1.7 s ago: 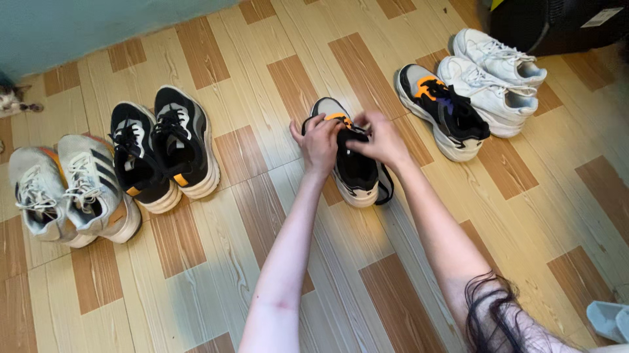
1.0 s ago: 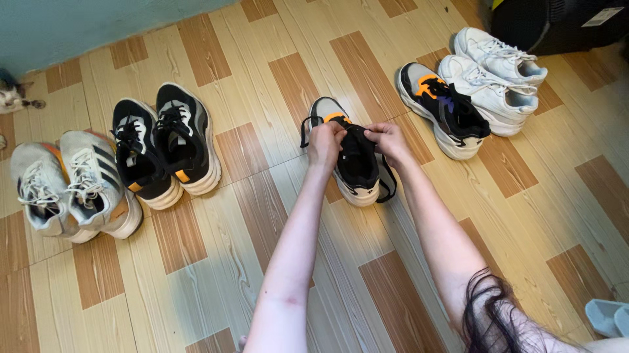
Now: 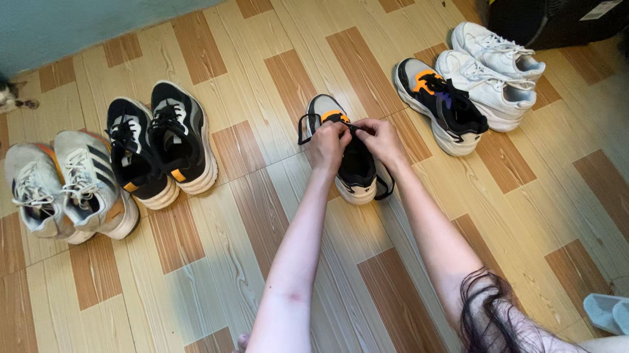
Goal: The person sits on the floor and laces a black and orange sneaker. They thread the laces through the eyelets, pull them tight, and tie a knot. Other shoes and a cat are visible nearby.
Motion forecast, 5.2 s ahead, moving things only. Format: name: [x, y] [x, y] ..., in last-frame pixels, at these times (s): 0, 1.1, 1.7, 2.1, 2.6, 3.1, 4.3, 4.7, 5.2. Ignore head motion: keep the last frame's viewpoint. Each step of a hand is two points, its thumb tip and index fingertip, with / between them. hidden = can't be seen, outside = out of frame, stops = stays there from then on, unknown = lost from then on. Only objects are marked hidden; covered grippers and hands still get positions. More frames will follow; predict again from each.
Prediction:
black and orange sneaker: [348, 151] [347, 151] [346, 149] [344, 149] [344, 149] [344, 148] [331, 149] [325, 146] [324, 147]
left hand: [349, 133]/[346, 129] [349, 133]/[345, 131] [343, 132]/[342, 130] [343, 132]/[339, 133] [346, 132]/[342, 127] [334, 138]/[323, 112] [314, 135]/[298, 112] [304, 137]/[289, 115] [305, 134]/[303, 117]
right hand: [358, 132]/[356, 126] [356, 134]/[354, 124] [352, 133]/[349, 126] [349, 132]/[348, 129] [353, 128]/[352, 127] [370, 121]/[370, 123] [385, 117]/[379, 127] [431, 104]/[435, 122] [390, 113]/[386, 119]

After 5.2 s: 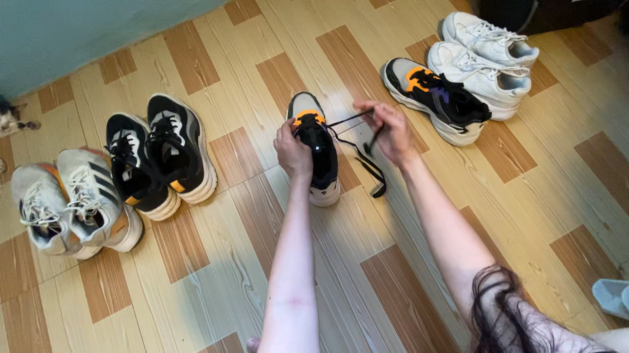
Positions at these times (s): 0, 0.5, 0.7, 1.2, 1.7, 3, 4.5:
left hand: [297, 138]/[294, 121] [297, 142]/[300, 122] [298, 141]/[302, 126] [298, 139]/[300, 126] [301, 138]/[300, 125] [302, 140]/[305, 134] [298, 138]/[300, 132]
right hand: [377, 111]/[374, 118] [395, 107]/[391, 118] [391, 120]/[394, 120] [354, 157]/[358, 156] [369, 159]/[370, 155] [337, 118]/[337, 122] [324, 126]/[321, 125]

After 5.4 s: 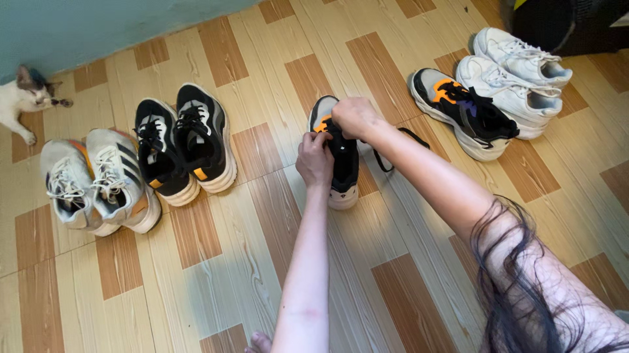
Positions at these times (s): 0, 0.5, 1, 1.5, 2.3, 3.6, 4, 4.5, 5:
left hand: [326, 143]/[329, 137] [326, 143]/[330, 138] [335, 144]/[332, 141] [343, 151]/[327, 149] [333, 140]/[329, 141] [333, 138]/[330, 143] [331, 143]/[329, 140] [326, 141]/[329, 133] [332, 145]/[329, 138]
right hand: [349, 127]/[345, 126] [348, 127]/[345, 123] [340, 137]/[340, 132] [349, 132]/[348, 128] [350, 131]/[346, 131] [345, 137]/[344, 132] [343, 142]/[342, 135] stops

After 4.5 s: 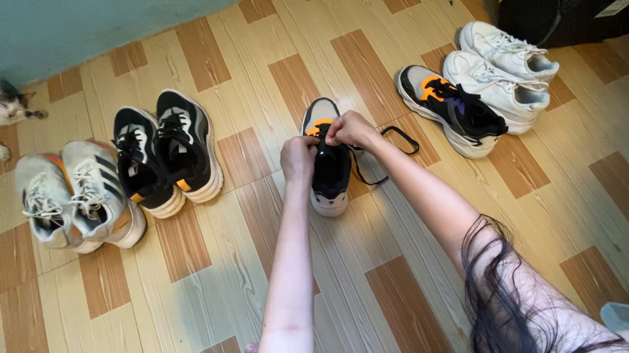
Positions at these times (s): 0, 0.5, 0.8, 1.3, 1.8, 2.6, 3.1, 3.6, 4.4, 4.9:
left hand: [313, 146]/[315, 138] [318, 150]/[315, 143] [317, 152]/[316, 147] [318, 152]/[317, 145] [317, 150]/[313, 146] [306, 137]/[302, 134] [323, 144]/[314, 134] [304, 144]/[309, 145] stops
right hand: [330, 144]/[330, 139] [331, 146]/[329, 142] [330, 149]/[326, 145] [325, 139]/[325, 131] [329, 145]/[328, 139] [336, 140]/[326, 131] [326, 140]/[321, 136] [323, 133]/[321, 132] [319, 143]/[319, 137] [323, 140]/[320, 139]

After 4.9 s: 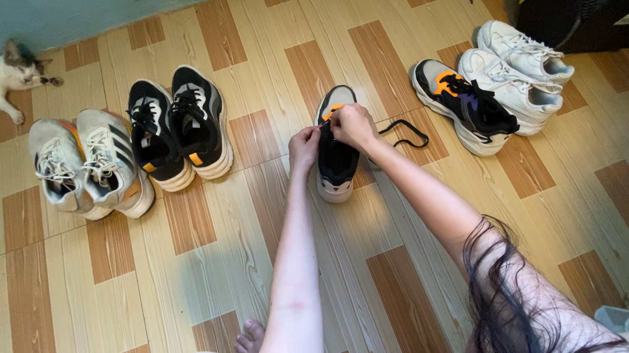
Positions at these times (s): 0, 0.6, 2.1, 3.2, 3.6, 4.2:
black and orange sneaker: [336, 145] [337, 148] [340, 147] [351, 138] stops
black shoelace: [371, 136] [375, 138] [325, 121] [327, 124] [348, 117] [356, 118]
left hand: [317, 130]/[321, 130] [324, 131]/[325, 129] [240, 111]/[244, 111] [202, 128]/[210, 125] [298, 133]/[288, 120] [338, 117]/[336, 134]
right hand: [336, 126]/[333, 124] [333, 129]/[334, 128] [358, 145]/[349, 97] [372, 143]/[372, 121] [372, 130]/[384, 109] [367, 111]/[377, 117]

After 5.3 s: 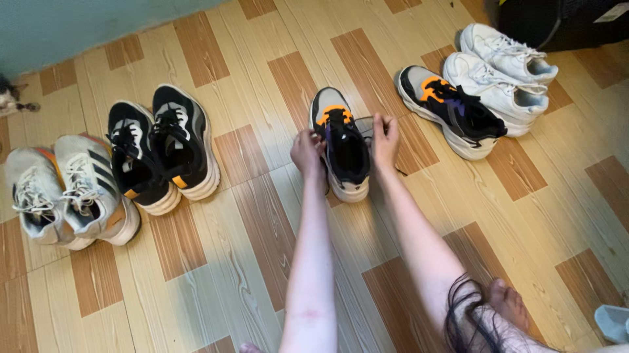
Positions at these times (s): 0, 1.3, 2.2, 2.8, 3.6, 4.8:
black shoelace: [342, 126] [327, 123] [327, 118] [327, 123] [337, 126] [334, 122]
left hand: [304, 131]/[312, 131] [307, 129]/[313, 130] [297, 128]/[301, 141] [279, 103]/[278, 96] [341, 130]/[337, 123] [326, 119]/[331, 119]
right hand: [374, 113]/[381, 127] [330, 116]/[331, 118] [351, 107]/[353, 105] [347, 118]/[343, 133] [345, 136]/[352, 132] [347, 125]/[343, 126]

